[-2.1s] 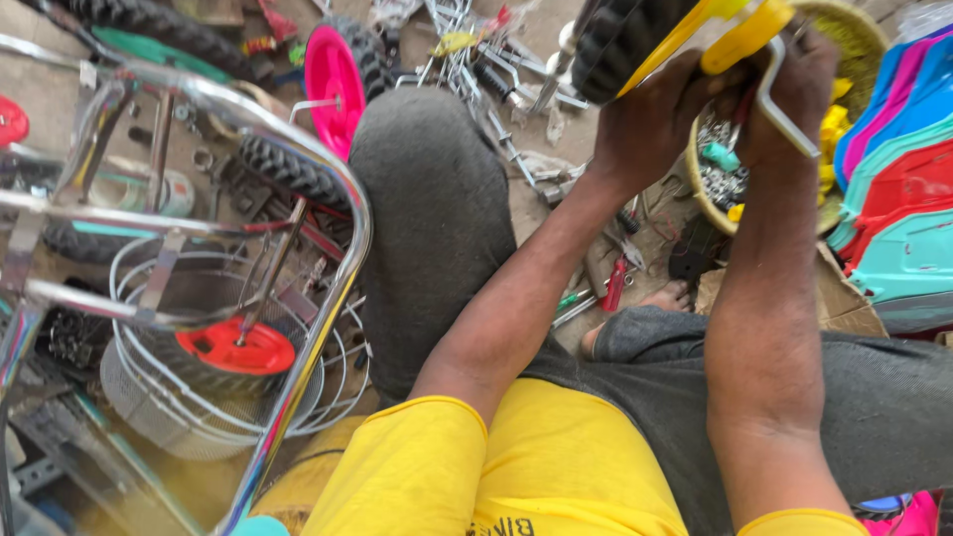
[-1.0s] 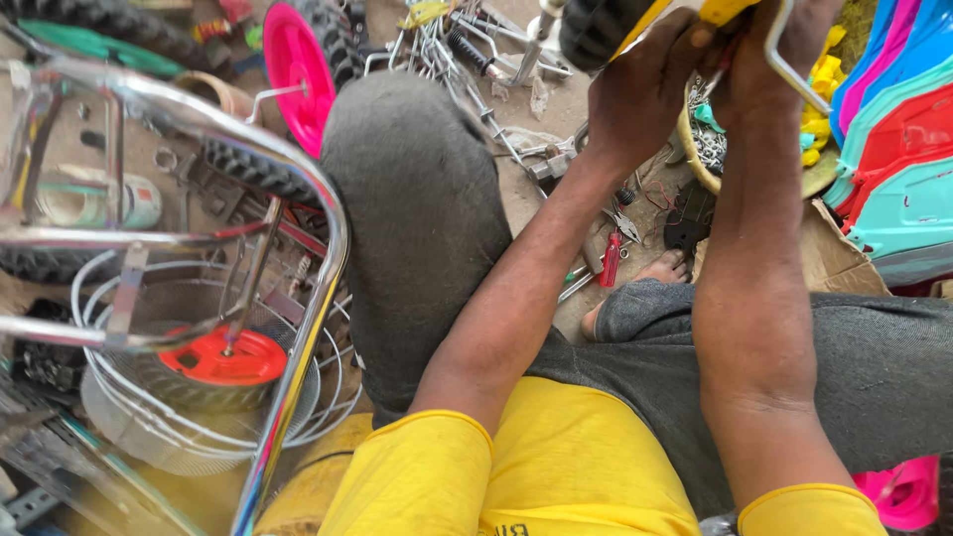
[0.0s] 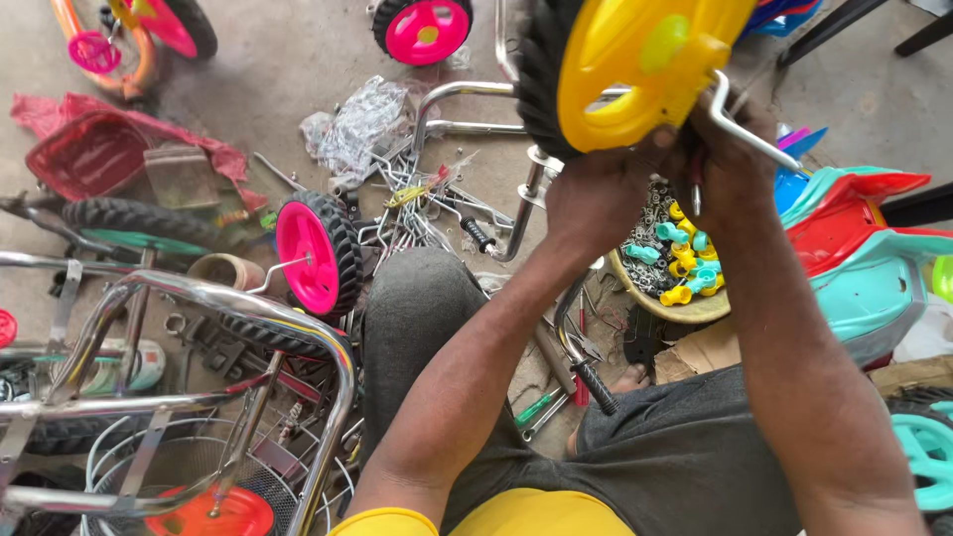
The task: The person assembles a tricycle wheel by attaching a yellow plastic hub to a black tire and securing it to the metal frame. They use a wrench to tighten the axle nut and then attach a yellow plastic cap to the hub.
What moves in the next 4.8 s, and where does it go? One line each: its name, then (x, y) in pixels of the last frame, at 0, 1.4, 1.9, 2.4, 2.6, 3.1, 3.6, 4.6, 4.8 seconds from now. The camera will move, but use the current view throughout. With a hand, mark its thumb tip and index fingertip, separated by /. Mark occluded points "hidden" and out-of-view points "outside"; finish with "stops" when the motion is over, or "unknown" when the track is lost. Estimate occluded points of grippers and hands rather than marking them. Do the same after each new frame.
chrome tricycle frame with yellow wheel: (640, 67) (658, 74) (649, 83) (642, 88) (642, 89) (640, 89) (674, 90) (666, 95) (667, 96)
small red screwdriver: (695, 182) (718, 187) (710, 189) (708, 199) (703, 201) (712, 203) (732, 206) (729, 199) (719, 209)
left hand: (661, 141)/(648, 167) (695, 141)/(663, 194) (689, 148)/(658, 196) (679, 146)/(659, 189) (679, 147)/(661, 198) (681, 147)/(654, 191) (720, 144)/(680, 182) (718, 156)/(670, 199) (715, 157)/(671, 199)
right hand: (699, 106)/(686, 106) (718, 101)/(706, 93) (706, 96)/(689, 101) (703, 101)/(692, 106) (713, 92)/(694, 105) (706, 114)/(691, 110) (742, 100)/(724, 100) (725, 103)/(714, 98) (737, 97)/(713, 94)

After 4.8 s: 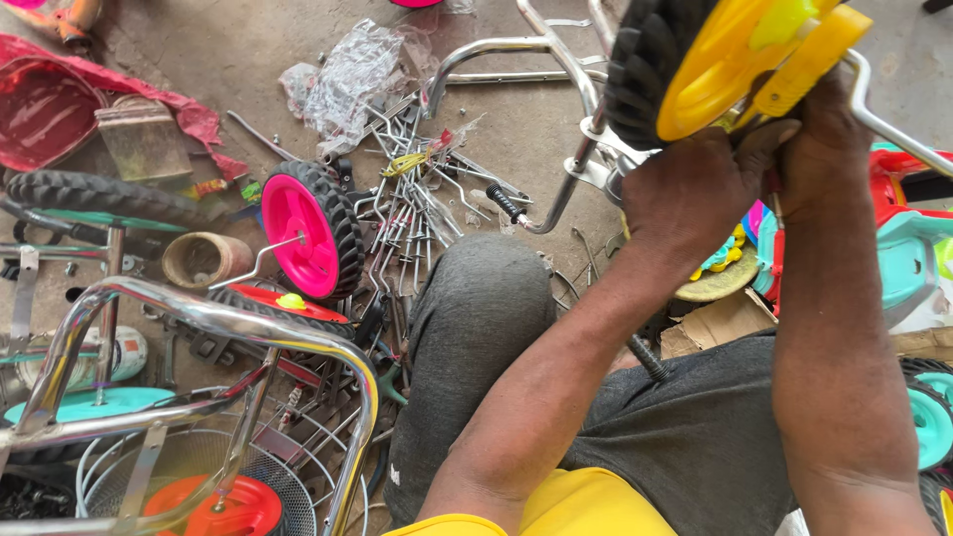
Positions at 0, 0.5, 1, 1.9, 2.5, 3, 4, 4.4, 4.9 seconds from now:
chrome tricycle frame with yellow wheel: (737, 52) (742, 50) (757, 45) (733, 13) (736, 6) (741, 4) (662, 114) (650, 139) (677, 124)
small red screwdriver: (774, 191) (775, 191) (781, 195) (730, 207) (732, 199) (730, 199) (666, 267) hidden hidden
left hand: (794, 134)/(720, 175) (794, 137)/(715, 172) (794, 135)/(725, 159) (750, 126)/(709, 142) (740, 117)/(705, 142) (743, 118)/(706, 146) (648, 194)/(648, 178) (590, 230)/(607, 227) (608, 241)/(641, 232)
right hand: (822, 59)/(790, 53) (823, 64)/(788, 61) (835, 71)/(793, 58) (798, 67)/(737, 119) (793, 63)/(745, 87) (789, 55)/(745, 88) (683, 177)/(664, 180) (697, 193)/(685, 193) (652, 287)/(641, 264)

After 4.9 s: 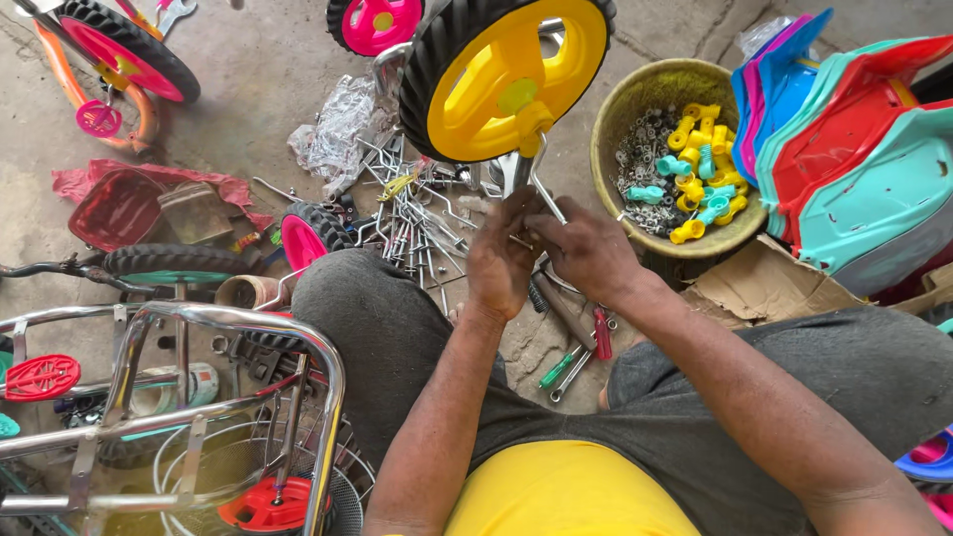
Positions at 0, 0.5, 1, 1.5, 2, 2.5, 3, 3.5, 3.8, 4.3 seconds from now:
chrome tricycle frame with yellow wheel: (515, 92) (510, 96) (505, 101) (494, 99) (495, 100) stops
small red screwdriver: hidden hidden (577, 241) (547, 241) (548, 244) (549, 244) (545, 245) hidden hidden hidden
left hand: (491, 210)/(528, 195) (527, 217)/(536, 209) (487, 175)/(495, 171) (497, 169)/(490, 157) (497, 170)/(492, 157) (497, 167)/(497, 156) (494, 166)/(493, 155) (499, 172)/(494, 164) (496, 170)/(498, 175) (505, 169)/(498, 159)
right hand: (545, 242)/(527, 223) (556, 214)/(547, 205) (537, 173)/(538, 143) (522, 162)/(520, 144) (522, 166)/(520, 149) (520, 171)/(524, 148) stops

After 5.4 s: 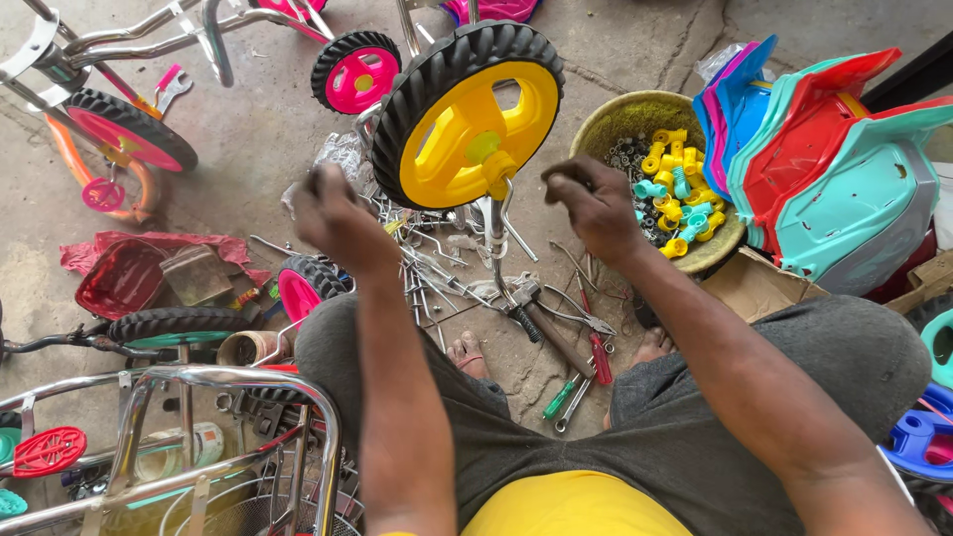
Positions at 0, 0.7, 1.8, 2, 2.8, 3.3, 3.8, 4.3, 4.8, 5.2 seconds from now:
chrome tricycle frame with yellow wheel: (479, 141) (515, 167) (583, 135) (574, 85) (502, 86) (433, 87) (508, 91) (430, 107) (408, 95) (490, 55)
small red screwdriver: hidden hidden hidden (744, 217) hidden hidden hidden (621, 276) (643, 272) (661, 268)
left hand: (332, 168)/(339, 170) (443, 160)/(455, 147) (471, 105)/(520, 117) (463, 61)/(535, 88) (437, 78)/(451, 96) (368, 82)/(386, 105) (426, 77)/(435, 60) (389, 125)/(386, 100) (449, 152)/(447, 141) (584, 33)/(525, 58)
right hand: (557, 182)/(549, 183) (574, 266)/(567, 244) (728, 124)/(744, 103) (779, 112)/(777, 117) (537, 175)/(537, 163) (566, 193)/(577, 174) (537, 305)/(554, 269) (550, 280)/(553, 275) (577, 263)/(574, 267) (617, 207)/(611, 198)

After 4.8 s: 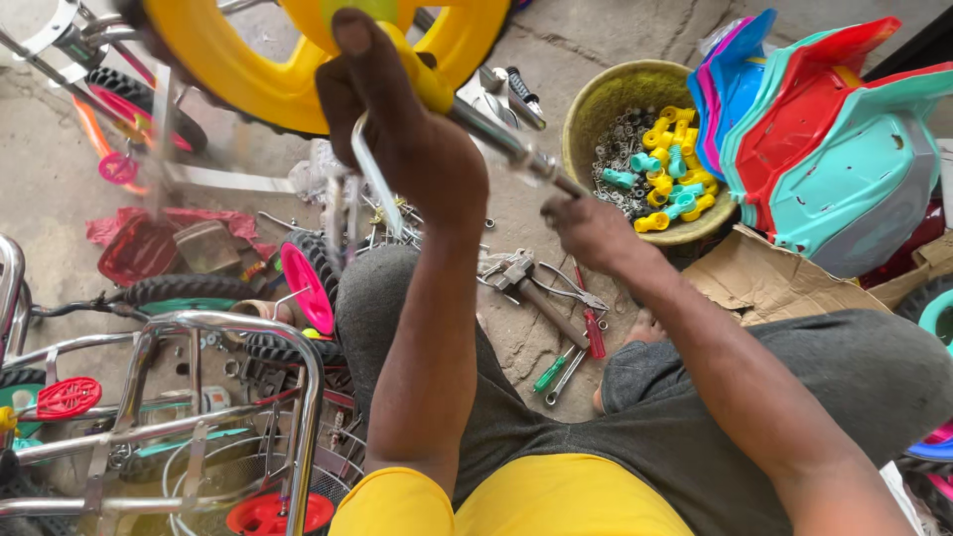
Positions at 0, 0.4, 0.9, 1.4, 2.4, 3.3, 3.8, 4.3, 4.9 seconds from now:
chrome tricycle frame with yellow wheel: (380, 37) (466, 1) (511, 0) (558, 4) (558, 4) (558, 4) (558, 4) outside (545, 6)
small red screwdriver: (621, 223) (638, 218) (662, 210) (699, 196) (608, 173) (588, 148) (523, 137) (540, 84) (509, 75)
left hand: (380, 42)/(387, 43) outside outside (642, 115)/(639, 113) (622, 181)/(636, 181) (590, 153)/(607, 160) (544, 154)/(548, 162) (558, 103)/(538, 68) (536, 67)/(538, 61)
right hand: (554, 214)/(552, 220) (594, 155)/(589, 148) (650, 134)/(634, 140) (771, 97)/(729, 87) (650, 158)/(613, 163) (625, 130)/(619, 134) (550, 164)/(546, 156) (553, 130)/(548, 126) (561, 70)/(568, 44)

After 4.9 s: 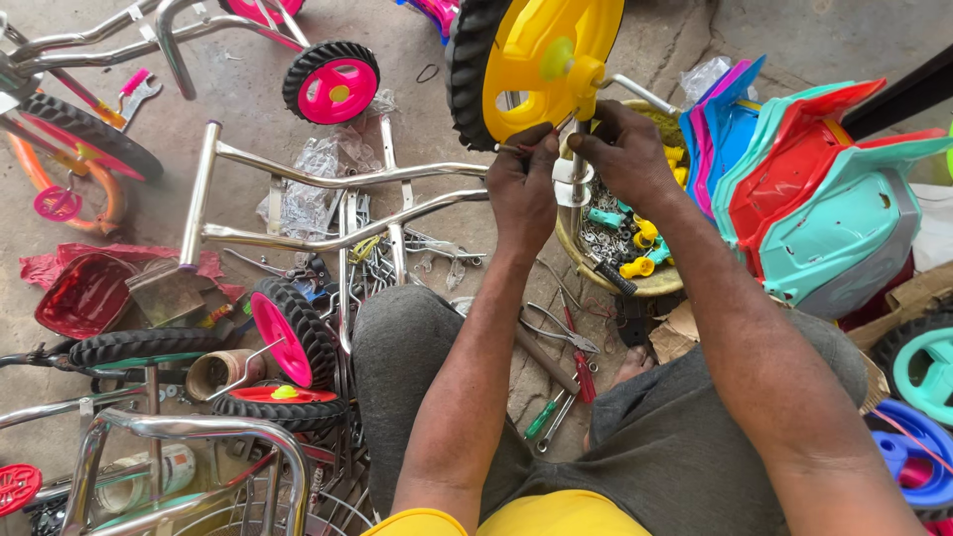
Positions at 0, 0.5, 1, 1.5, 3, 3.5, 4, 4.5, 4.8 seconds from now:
chrome tricycle frame with yellow wheel: (548, 63) (554, 65) (550, 73) (556, 76) (545, 76) (553, 75) (562, 76) (567, 55) (560, 68)
small red screwdriver: (521, 147) (530, 151) (532, 161) hidden hidden (557, 165) (591, 198) (699, 112) (676, 50)
left hand: (551, 142)/(550, 133) (556, 145)/(553, 137) (552, 138)/(548, 130) (564, 147)/(561, 131) (574, 138)/(566, 137) (575, 140)/(571, 135) (582, 198)/(590, 189) (612, 155)/(586, 126) (608, 132)/(596, 109)
right hand: (574, 142)/(579, 113) (580, 131)/(581, 115) (570, 137)/(580, 125) (576, 136)/(581, 124) (581, 143)/(583, 122) (581, 149)/(587, 138) (596, 221)/(598, 221) (686, 127)/(671, 126) (668, 85)/(662, 78)

